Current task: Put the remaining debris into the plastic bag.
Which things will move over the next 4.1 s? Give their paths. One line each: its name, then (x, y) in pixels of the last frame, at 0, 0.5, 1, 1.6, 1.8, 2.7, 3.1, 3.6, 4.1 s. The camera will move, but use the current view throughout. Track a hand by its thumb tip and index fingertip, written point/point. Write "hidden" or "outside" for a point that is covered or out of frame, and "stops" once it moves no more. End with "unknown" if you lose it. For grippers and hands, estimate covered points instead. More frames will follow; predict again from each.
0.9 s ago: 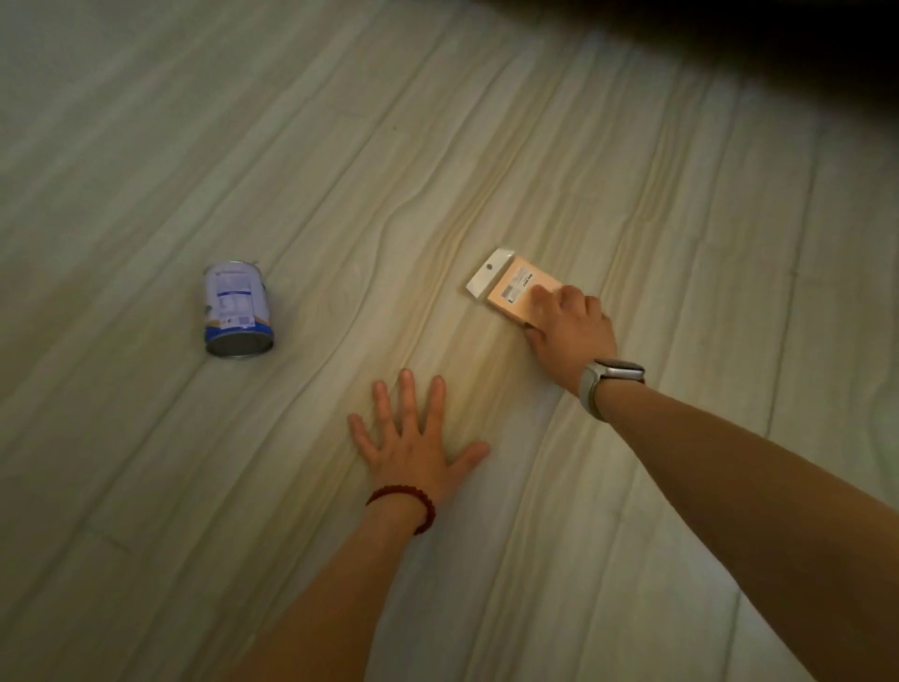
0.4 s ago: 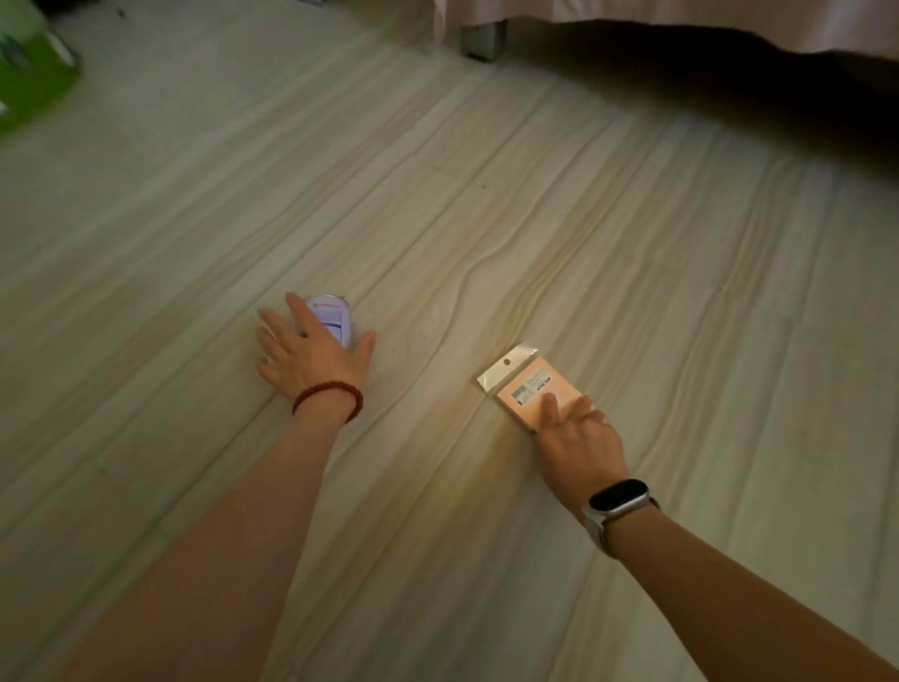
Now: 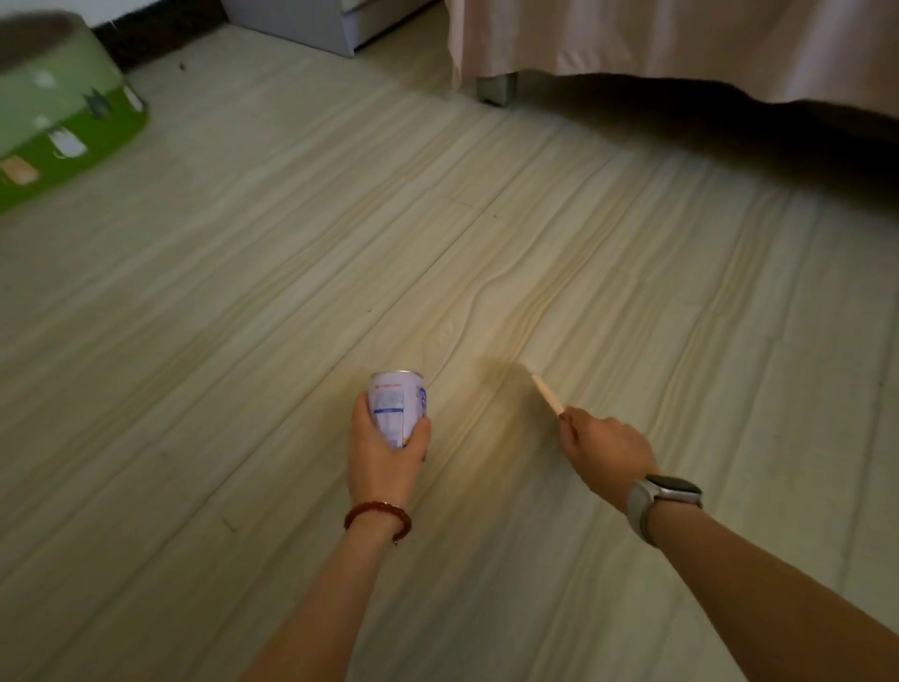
lavender and blue tin can: (398, 408) outside hidden hidden hidden hidden hidden hidden hidden
orange sticker packet: (548, 394) outside hidden hidden hidden hidden hidden hidden hidden
left hand: (426, 420)/(391, 398) outside/(832, 517) unknown
right hand: (561, 415)/(569, 415) outside unknown

